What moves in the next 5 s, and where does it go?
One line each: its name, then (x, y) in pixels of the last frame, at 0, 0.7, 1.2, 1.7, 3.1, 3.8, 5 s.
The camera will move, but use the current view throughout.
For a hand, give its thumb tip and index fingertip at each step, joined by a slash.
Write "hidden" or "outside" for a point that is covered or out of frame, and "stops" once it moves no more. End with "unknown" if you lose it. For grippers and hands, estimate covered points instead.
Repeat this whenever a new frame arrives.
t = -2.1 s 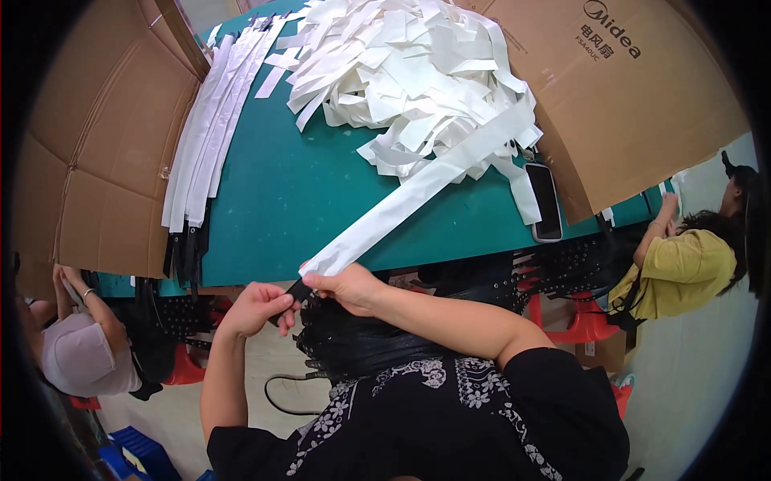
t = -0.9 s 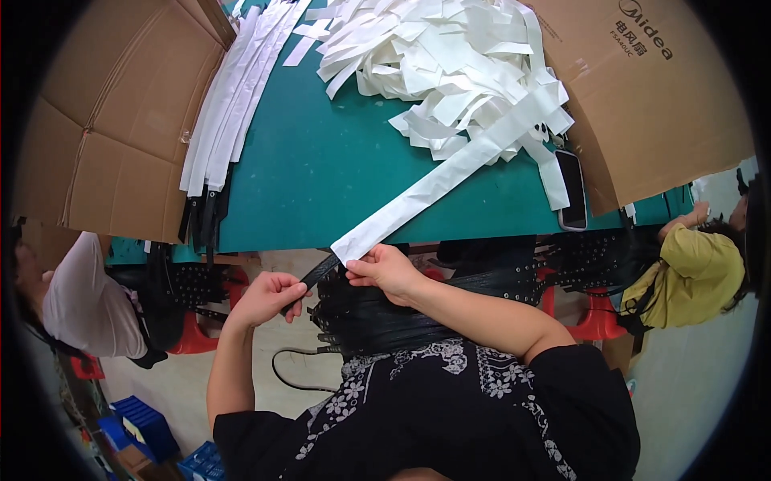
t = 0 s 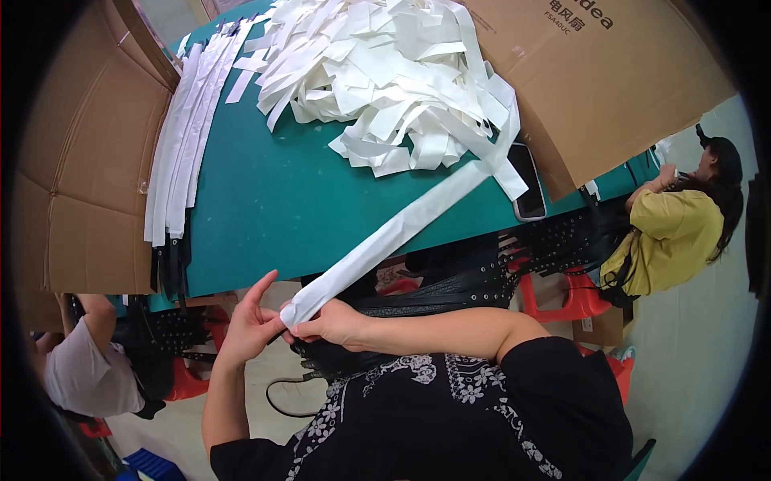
white fabric sleeve: (404, 226) (418, 243) (406, 250) (386, 261) (419, 234) (403, 251) (388, 46)
black strap with eyelets: (284, 323) (290, 339) (286, 349) (290, 358) (270, 358) (271, 377) (347, 215)
left hand: (288, 321)/(274, 278) (284, 355)/(293, 358) (282, 361)/(290, 364) (281, 370)/(283, 379) (272, 364)/(280, 373) (264, 364)/(274, 357) (354, 145)/(360, 158)
right hand: (294, 327)/(287, 316) (305, 335)/(302, 329) (319, 350)/(313, 330) (317, 339)/(314, 333) (291, 355)/(297, 361) (311, 356)/(313, 353) (383, 132)/(392, 154)

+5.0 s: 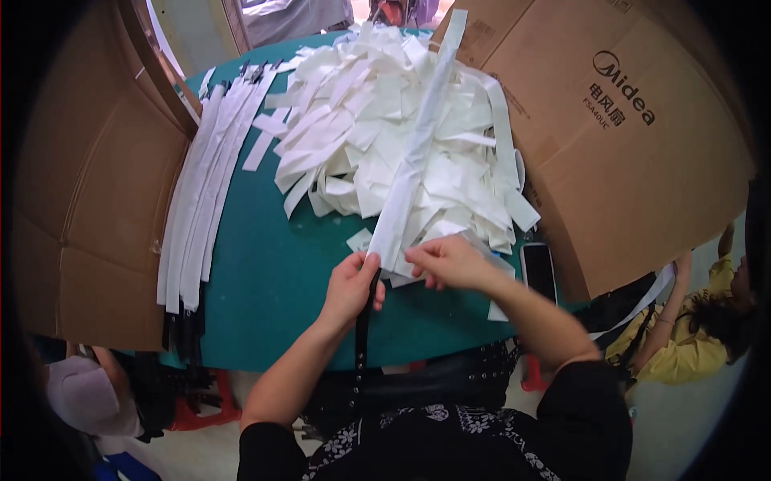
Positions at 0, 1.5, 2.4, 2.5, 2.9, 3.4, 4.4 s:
white fabric sleeve: (418, 150) (439, 159) (375, 227) (346, 227) (188, 171) (209, 174) (209, 174)
black strap with eyelets: (363, 325) (384, 307) (296, 395) (263, 380) (172, 292) (219, 299) (219, 299)
left hand: (375, 254)/(380, 266) (383, 328)/(391, 341) (305, 370)/(308, 371) (269, 350)/(272, 354) (164, 257)/(172, 266) (258, 264)/(259, 259) (375, 433)/(379, 427)
right hand: (406, 244)/(412, 263) (399, 289)/(407, 305) (419, 142)/(401, 147) (428, 94)/(417, 94) (263, 30)/(270, 37) (445, 225)/(448, 211) (413, 54)/(389, 68)

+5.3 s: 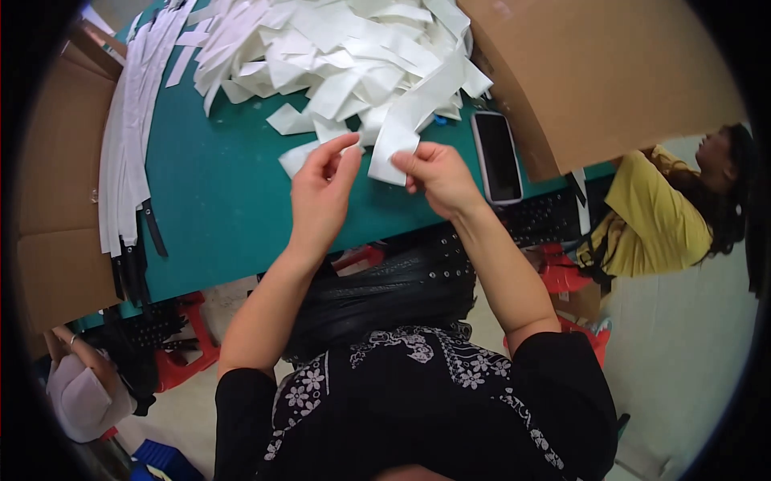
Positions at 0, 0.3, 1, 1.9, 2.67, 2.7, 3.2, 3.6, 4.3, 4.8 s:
white fabric sleeve: (428, 96) (488, 112) (492, 111) (447, 113) (389, 154) (389, 152) (426, 106) (441, 117) (384, 142) (311, 153)
black strap with eyelets: hidden (452, 236) (395, 218) (365, 224) (327, 264) (326, 264) (334, 214) (328, 225) (286, 271) (225, 304)
left hand: (361, 159)/(364, 156) (453, 247)/(451, 238) (386, 251)/(391, 248) (335, 252)/(347, 264) (342, 242)/(317, 209) (343, 243)/(314, 204) (325, 226)/(330, 243) (316, 243)/(322, 249) (284, 264)/(289, 275) (222, 315)/(232, 320)
right hand: (397, 159)/(396, 167) (451, 154)/(448, 161) (457, 146)/(449, 155) (403, 158)/(392, 163) (324, 250)/(321, 246) (322, 249)/(319, 244) (346, 177)/(347, 173) (349, 185)/(347, 181) (288, 243)/(288, 240) (222, 287)/(226, 283)

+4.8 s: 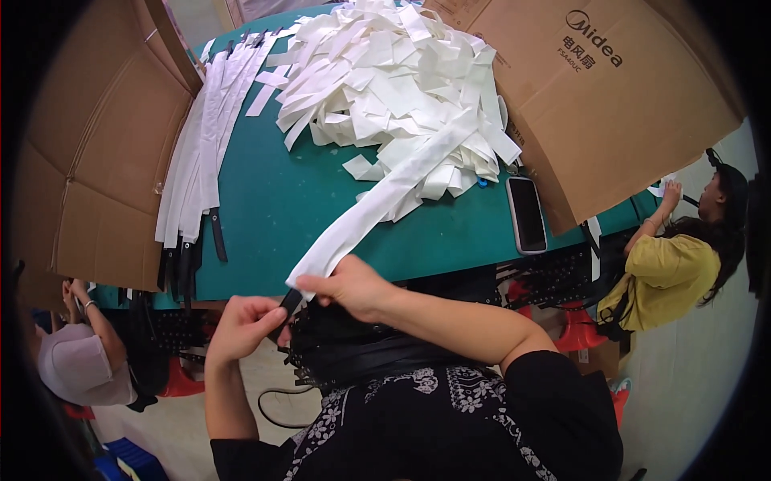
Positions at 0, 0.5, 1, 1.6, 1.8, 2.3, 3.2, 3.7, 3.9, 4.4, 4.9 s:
white fabric sleeve: (392, 189) (402, 173) (409, 158) (382, 191) (395, 181) (410, 182) (411, 200) (356, 240) (285, 164) (191, 145) (189, 147)
black strap with eyelets: (289, 303) (274, 308) (290, 274) (284, 298) (284, 305) (286, 318) (281, 353) (232, 383) (197, 336) (190, 255) hidden
white fabric sleeve: (380, 203) (380, 203) (380, 203) (380, 203) (380, 203) (380, 203) (380, 203) (380, 203) (380, 203) (380, 203) (401, 203)
left hand: (285, 312)/(292, 319) (271, 303)/(275, 310) (274, 298)/(282, 313) (281, 309)/(288, 316) (272, 318)/(275, 330) (278, 328)/(285, 339) (279, 328)/(286, 315) (249, 362)/(251, 369) (207, 306)/(210, 315) (190, 160)/(182, 156) (384, 205)/(377, 208)
right hand: (295, 285)/(296, 284) (279, 286)/(282, 288) (308, 244)/(308, 245) (288, 277)/(288, 276) (294, 282)/(295, 279) (296, 300)/(295, 296) (288, 349)/(288, 320) (438, 135)/(426, 134) outside (356, 119)/(361, 116) (416, 240)/(426, 214)

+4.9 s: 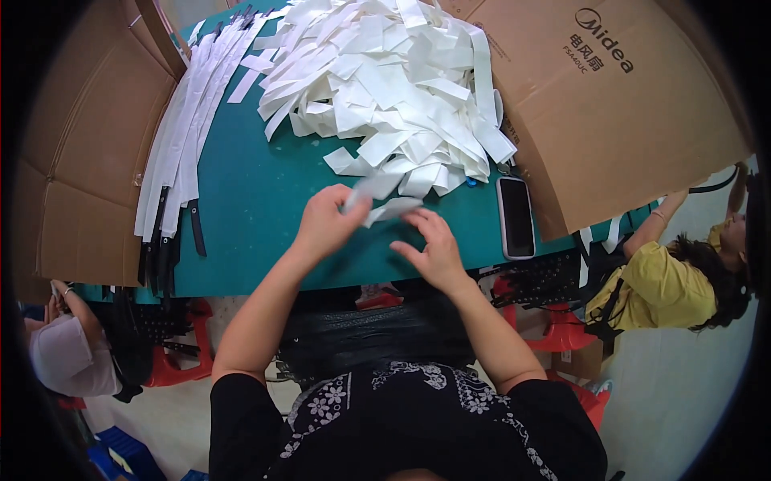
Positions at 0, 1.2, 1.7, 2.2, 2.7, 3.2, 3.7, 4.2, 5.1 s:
white fabric sleeve: (383, 202) (463, 212) (421, 242) (425, 224) (400, 233) (404, 241) stops
black strap with eyelets: hidden (474, 288) (439, 325) (351, 263) (351, 292) (350, 276) (381, 303) (377, 299) (362, 311)
left hand: (365, 205)/(358, 207) (472, 299)/(464, 290) (413, 347)/(415, 341) (368, 284)/(378, 274) (376, 292)/(381, 307) (386, 289)/(374, 300) (377, 309)/(369, 338) (373, 306)/(365, 333) (381, 324)/(372, 326)
right hand: (397, 242)/(410, 215) (523, 214)/(514, 209) (472, 271)/(457, 270) (463, 228)/(449, 227) (407, 256)/(402, 259) (394, 270)/(387, 261) (395, 255)/(391, 262) (392, 260)/(386, 269) (382, 282)/(384, 271)

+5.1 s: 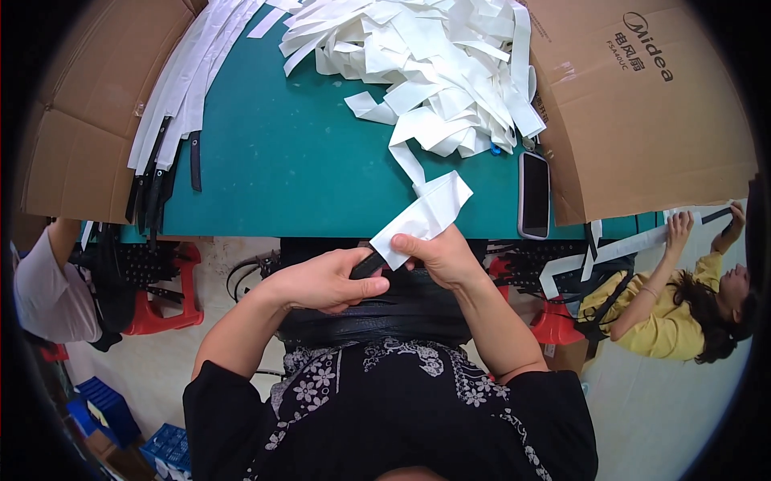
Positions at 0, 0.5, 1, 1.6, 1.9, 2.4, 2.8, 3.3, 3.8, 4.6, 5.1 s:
white fabric sleeve: (424, 192) (427, 192) (419, 205) (406, 209) (398, 225) (376, 218) (362, 230) (357, 229) (346, 226) (347, 224) (434, 31)
black strap with eyelets: (367, 266) (351, 257) (297, 282) (278, 301) (262, 317) (250, 336) (246, 351) (237, 367) (238, 377) (236, 390) (290, 255)
left hand: (388, 282)/(376, 284) (340, 280)/(340, 284) (297, 291)/(291, 312) (273, 314)/(273, 321) (262, 333)/(267, 333) (247, 347)/(251, 351) (248, 358)/(253, 361) (243, 365)/(248, 361) (236, 379)/(228, 349) (213, 375)/(217, 386) (325, 169)/(334, 185)
right hand: (394, 235)/(396, 224) (376, 244)/(381, 233) (312, 283)/(314, 271) (291, 295)/(294, 290) (271, 315)/(271, 311) (258, 332)/(256, 315) (242, 352)/(239, 333) (244, 369)/(241, 349) (239, 374)/(234, 346) (282, 293)/(263, 277) outside

